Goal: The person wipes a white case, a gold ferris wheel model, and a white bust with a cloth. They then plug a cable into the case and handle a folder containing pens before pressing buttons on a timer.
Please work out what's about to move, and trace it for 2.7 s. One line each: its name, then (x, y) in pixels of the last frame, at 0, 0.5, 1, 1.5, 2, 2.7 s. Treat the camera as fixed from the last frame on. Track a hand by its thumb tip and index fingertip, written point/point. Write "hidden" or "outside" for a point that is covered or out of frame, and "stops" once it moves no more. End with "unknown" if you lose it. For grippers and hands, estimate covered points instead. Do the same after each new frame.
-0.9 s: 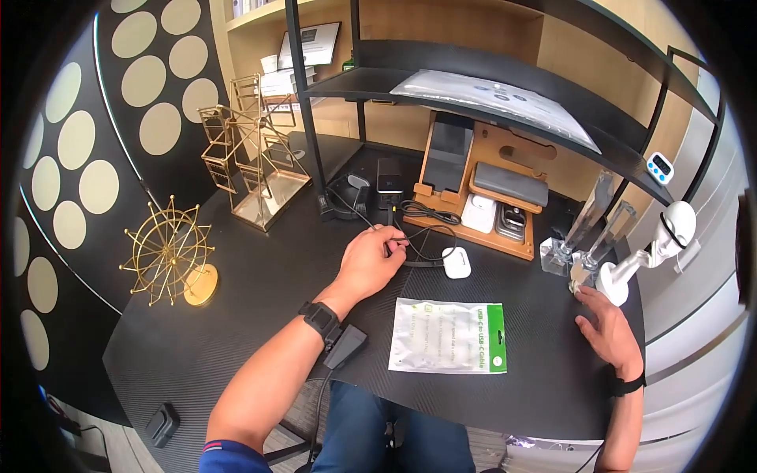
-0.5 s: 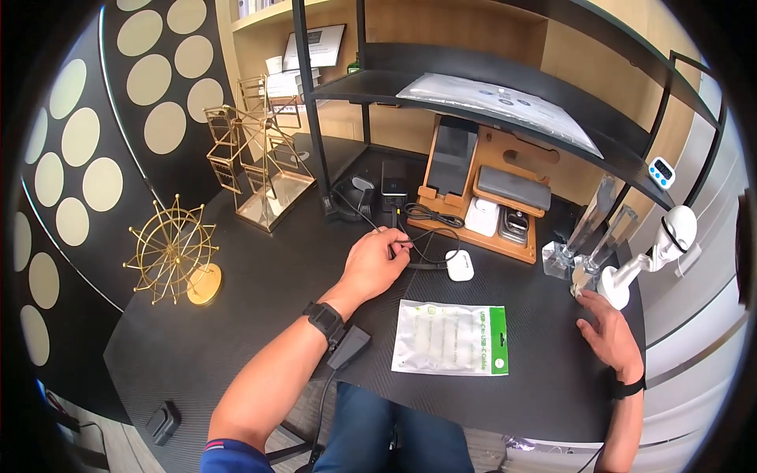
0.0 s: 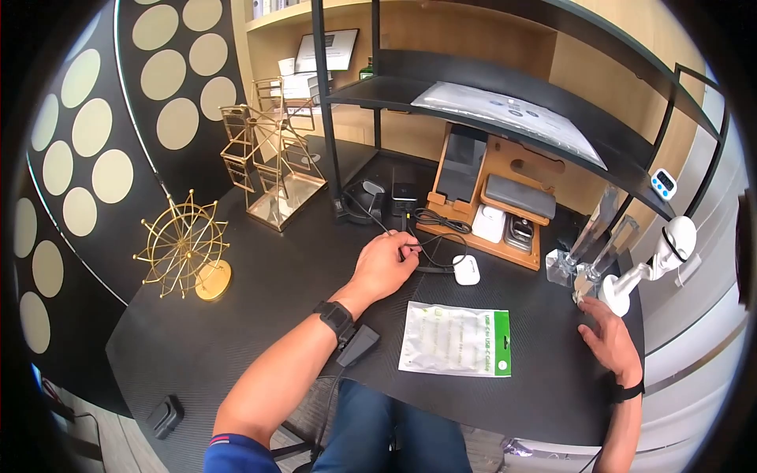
small crumpled pale cloth: (578, 298) (543, 293) (462, 258) (460, 261) (463, 262) (462, 268)
right hand: (585, 332)/(584, 306) (557, 323)/(554, 298) (481, 277)/(476, 264) (479, 278)/(474, 269) (477, 282)/(474, 269) (469, 289)/(474, 271)

